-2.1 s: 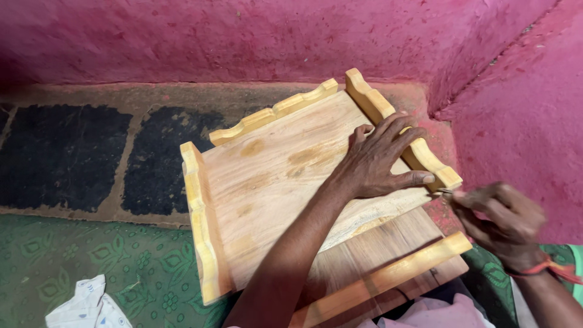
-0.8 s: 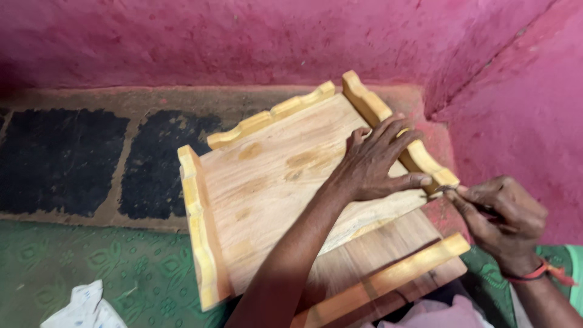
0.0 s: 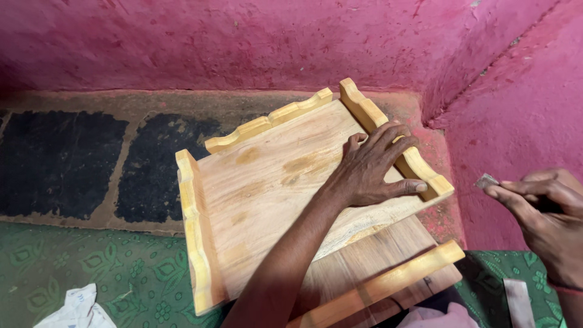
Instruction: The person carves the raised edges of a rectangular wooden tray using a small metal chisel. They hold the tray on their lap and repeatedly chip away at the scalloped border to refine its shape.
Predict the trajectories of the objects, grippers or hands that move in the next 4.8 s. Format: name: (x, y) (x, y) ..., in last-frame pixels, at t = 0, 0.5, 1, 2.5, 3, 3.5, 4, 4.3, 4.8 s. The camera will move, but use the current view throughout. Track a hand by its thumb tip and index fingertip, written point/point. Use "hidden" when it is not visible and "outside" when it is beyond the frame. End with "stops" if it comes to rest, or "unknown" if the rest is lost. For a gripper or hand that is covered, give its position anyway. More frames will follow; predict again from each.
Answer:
wooden tray with scalloped edges: (310, 197) (312, 193) (310, 195) (312, 193) (308, 195) (309, 194) (307, 196) (311, 193) (311, 184)
small flat metal chisel: (496, 188) (495, 184) (477, 181) (466, 191) (457, 185) (469, 188) (469, 193) (480, 180) (432, 210)
left hand: (423, 190)/(413, 138) (423, 190)/(414, 138) (422, 190)/(411, 139) (422, 189)/(412, 138) (420, 190)/(411, 139) (427, 200)/(413, 133) (430, 194)/(406, 135) (435, 194)/(421, 144) (441, 187)/(434, 148)
right hand: (486, 186)/(494, 186) (481, 190)/(488, 188) (479, 185)/(480, 169) (468, 195)/(458, 174) (447, 192)/(441, 178) (476, 177)/(468, 178) (474, 206)/(463, 190) (481, 194)/(468, 187) (443, 225)/(421, 224)

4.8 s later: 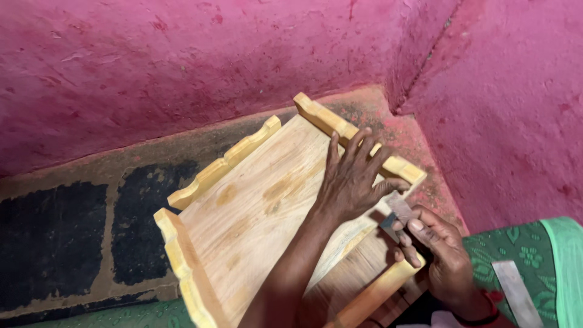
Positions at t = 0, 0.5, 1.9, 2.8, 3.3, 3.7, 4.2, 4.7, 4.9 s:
small flat metal chisel: (404, 211) (439, 183) (425, 182) (422, 174) (422, 164) (418, 158) (421, 178) (417, 157) (427, 179)
left hand: (405, 187)/(390, 150) (404, 185)/(385, 149) (402, 172)/(377, 141) (402, 173)/(380, 141) (401, 174)/(379, 140) (403, 176)/(380, 142) (401, 172)/(379, 139) stops
right hand: (417, 223)/(398, 227) (440, 197)/(437, 176) (421, 189)/(419, 157) (423, 187)/(418, 152) (423, 188)/(427, 147) (422, 187)/(429, 142) (424, 190)/(426, 144) stops

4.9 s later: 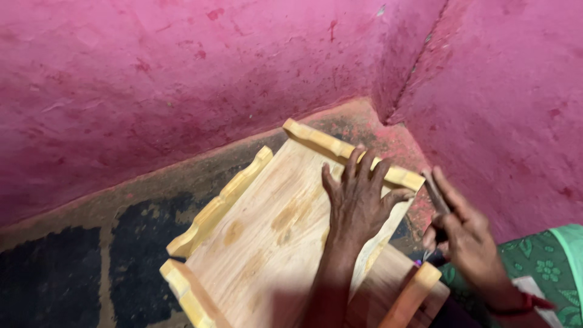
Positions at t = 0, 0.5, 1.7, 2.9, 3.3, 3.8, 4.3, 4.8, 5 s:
small flat metal chisel: (435, 194) (426, 176) (431, 192) (422, 185) (419, 179) (427, 195) (430, 193) (423, 176) (430, 189)
right hand: (435, 206)/(432, 162) (433, 209)/(433, 164) (437, 197)/(428, 159) (426, 199)/(418, 161) (427, 193)/(423, 164) (430, 205)/(428, 159) (432, 198)/(429, 157) (434, 199)/(429, 160) (437, 204)/(432, 164)

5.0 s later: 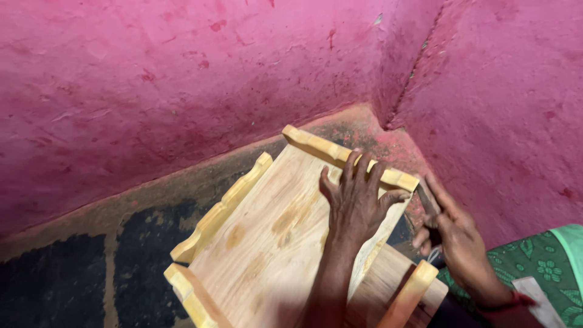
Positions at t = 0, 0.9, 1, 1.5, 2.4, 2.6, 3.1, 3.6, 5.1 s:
small flat metal chisel: (427, 198) (416, 182) (422, 200) (423, 182) (425, 192) (419, 179) (422, 187) (425, 195) (427, 196)
right hand: (435, 213)/(428, 174) (427, 204)/(423, 169) (430, 205)/(425, 169) (430, 202)/(427, 170) (438, 206)/(425, 170) (434, 203)/(420, 170) (434, 208)/(425, 168) (426, 216)/(429, 167) (439, 224)/(433, 186)

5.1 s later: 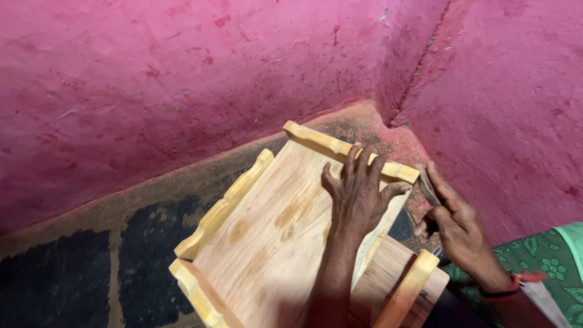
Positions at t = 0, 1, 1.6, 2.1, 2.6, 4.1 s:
small flat metal chisel: (427, 188) (418, 175) (421, 178) (416, 166) (422, 184) (418, 166)
left hand: (409, 189)/(381, 159) (400, 176)/(375, 149) stops
right hand: (439, 215)/(434, 177) (419, 188)/(416, 157) (418, 188)/(424, 150) (418, 184)/(412, 152) (422, 189)/(418, 151) (428, 188)/(416, 154)

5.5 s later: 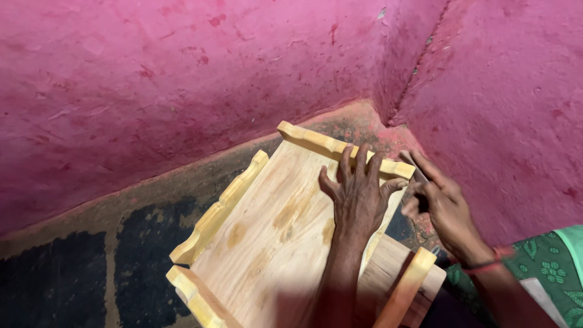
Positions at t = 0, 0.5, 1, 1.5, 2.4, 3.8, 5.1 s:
small flat metal chisel: (414, 170) (414, 178) (422, 188) (412, 177) (421, 165) (410, 185) (416, 181)
right hand: (424, 192)/(412, 158) (423, 192)/(416, 158) (419, 193)/(413, 161) (422, 195)/(409, 165) (430, 174)/(421, 152) (413, 188)/(400, 176) (416, 198)/(405, 173)

